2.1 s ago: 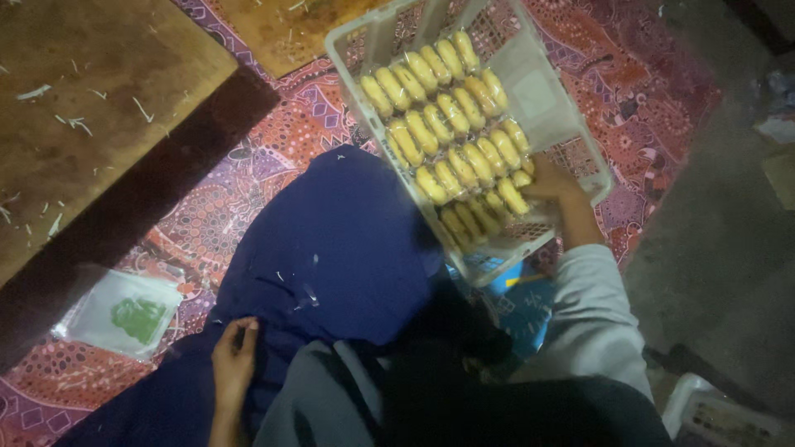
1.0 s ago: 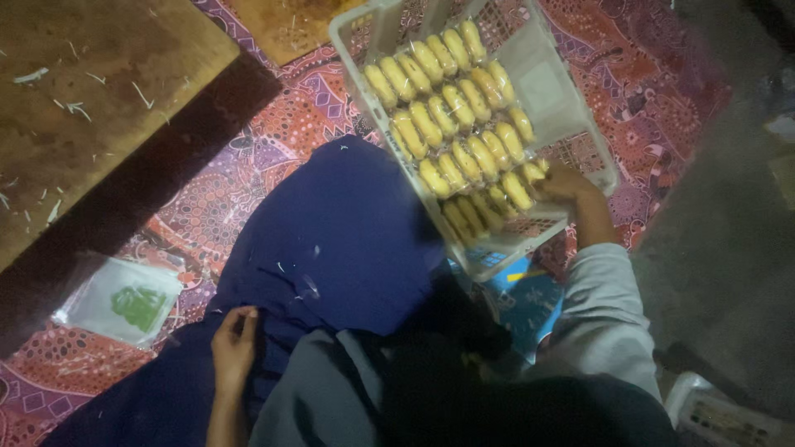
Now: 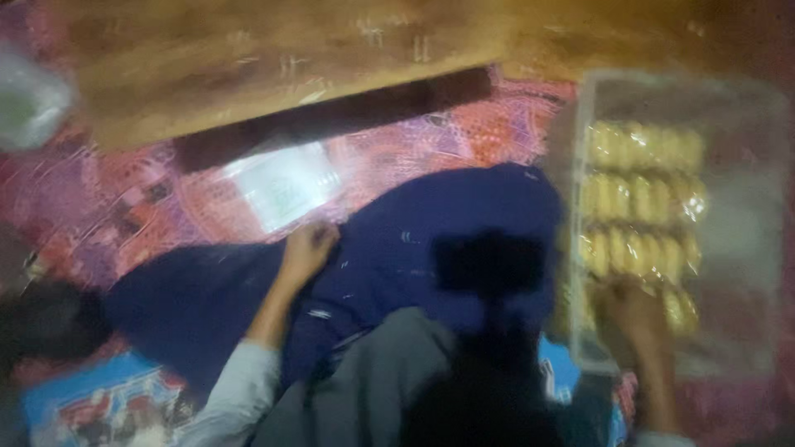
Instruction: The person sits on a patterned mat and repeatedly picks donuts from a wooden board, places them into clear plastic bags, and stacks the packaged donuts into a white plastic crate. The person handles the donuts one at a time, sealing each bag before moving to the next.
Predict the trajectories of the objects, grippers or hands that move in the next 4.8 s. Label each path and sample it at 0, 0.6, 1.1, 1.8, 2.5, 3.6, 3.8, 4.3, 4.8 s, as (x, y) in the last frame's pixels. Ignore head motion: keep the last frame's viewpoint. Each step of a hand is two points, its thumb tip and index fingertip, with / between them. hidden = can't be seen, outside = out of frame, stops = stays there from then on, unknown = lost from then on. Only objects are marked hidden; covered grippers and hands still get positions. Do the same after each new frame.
chocolate and cheese donut: hidden hidden outside outside outside (53, 208) (46, 280) outside outside
clear plastic bag with green logo: (286, 184) (286, 184) (278, 187) (177, 211) outside (28, 219) (18, 295) outside outside
left hand: (331, 235)/(328, 232) (272, 178)/(271, 172) (268, 173)/(270, 167) (194, 188)/(168, 173) (3, 155)/(17, 134) (205, 237)/(178, 227) (190, 306)/(127, 275) (116, 386)/(127, 372) (137, 379)/(139, 363)
right hand: (594, 288)/(606, 283) (300, 166)/(292, 148) (303, 154)/(303, 138) (194, 187)/(180, 172) (195, 33)/outside (163, 208)/(134, 150) (157, 259)/(146, 204) (105, 410)/(128, 401) (93, 431)/(54, 429)

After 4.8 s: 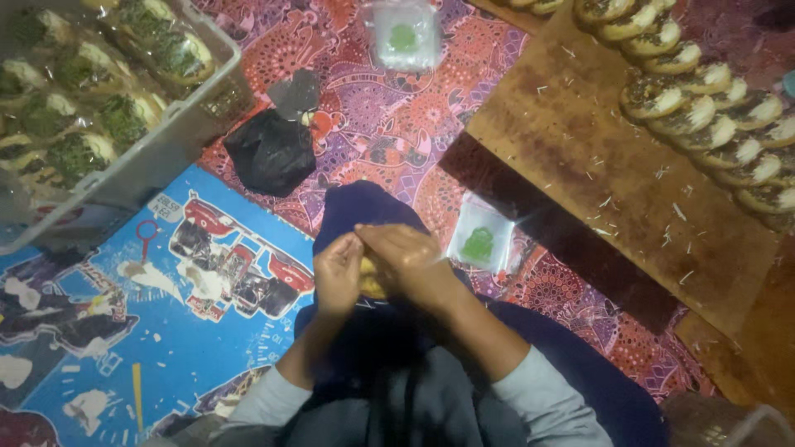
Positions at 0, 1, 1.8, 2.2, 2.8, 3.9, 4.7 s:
chocolate and cheese donut: (370, 276) (378, 267) (415, 234) (416, 223) (544, 272) stops
chocolate and cheese donut: (652, 96) (652, 96) (652, 96) (652, 96) (652, 96) (635, 99) (529, 139)
clear plastic bag with green logo: (370, 271) (378, 267) (415, 234) (418, 224) (544, 272) stops
clear plastic bag with green logo: (482, 237) (482, 237) (482, 237) (482, 237) (483, 225) (475, 142) (530, 138)
left hand: (362, 242)/(370, 233) (374, 253)/(350, 221) (371, 235)/(374, 241) (391, 239)/(387, 244) (476, 216)/(479, 214) (453, 127)/(469, 128) (518, 177)/(511, 151)
right hand: (368, 256)/(364, 232) (402, 269)/(393, 239) (453, 227)/(440, 231) (441, 244)/(446, 238) (521, 222)/(533, 222) (605, 135)/(672, 100) (508, 168)/(549, 139)

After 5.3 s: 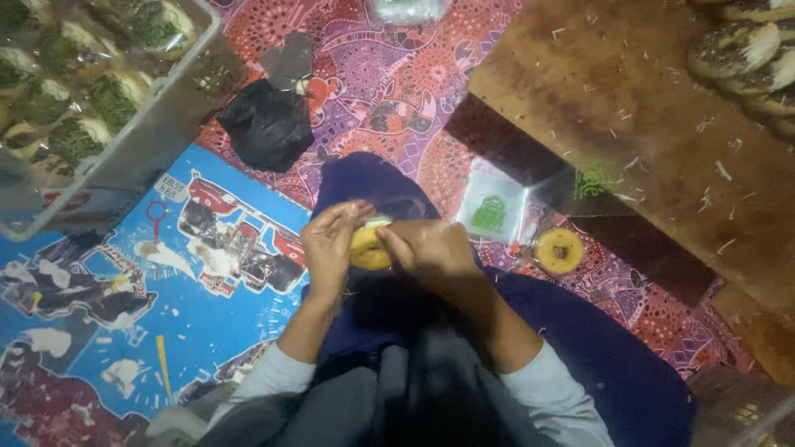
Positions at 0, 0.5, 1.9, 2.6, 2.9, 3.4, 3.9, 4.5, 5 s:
chocolate and cheese donut: (559, 251) (559, 251) (559, 251) (548, 261) (544, 266) outside hidden hidden hidden
chocolate and cheese donut: (370, 245) (355, 256) (536, 222) (582, 247) (603, 255) outside outside stops
clear plastic bag with green logo: (559, 251) (559, 251) (559, 251) (548, 261) (544, 266) outside hidden hidden hidden
clear plastic bag with green logo: (373, 240) (355, 256) (536, 222) (582, 247) (604, 256) outside outside stops
clear plastic bag with green logo: (586, 184) (586, 184) (586, 184) hidden hidden hidden hidden (611, 224) (645, 222)
left hand: (352, 212)/(360, 207) (338, 234)/(348, 221) (483, 225)/(482, 227) (526, 248)/(528, 240) (522, 260)/(511, 240) (620, 288)/(620, 279) (582, 260)/(593, 239) (572, 214)/(573, 199) (605, 251)/(608, 201)
right hand: (381, 234)/(384, 233) (424, 219)/(433, 222) (528, 231)/(511, 222) (575, 246)/(556, 262) (607, 253)/(614, 248) outside (622, 272)/(621, 249) (617, 231)/(648, 206) (622, 204)/(618, 193)

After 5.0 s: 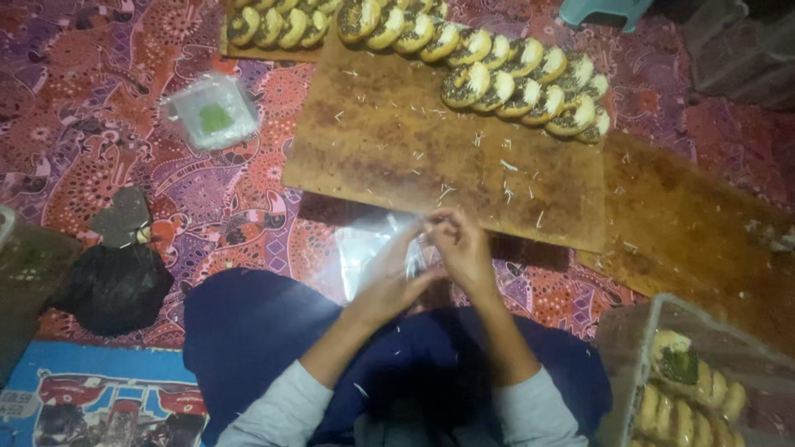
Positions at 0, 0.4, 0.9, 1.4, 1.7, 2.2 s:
chocolate and cheese donut: (466, 84) (466, 84) (466, 84) (466, 84) (456, 83) (336, 174)
clear plastic bag with green logo: (416, 242) (407, 257) (404, 237) (391, 208) (329, 166) (323, 163)
left hand: (432, 271)/(414, 228) (405, 250)/(401, 242) (380, 212)/(377, 201) (377, 188)/(369, 179) (290, 144)/(314, 135) (289, 163)/(300, 138)
right hand: (433, 225)/(430, 217) (433, 247)/(431, 236) (453, 236)/(448, 208) (398, 226)/(391, 211) (464, 127)/(501, 64) (369, 219)/(384, 173)

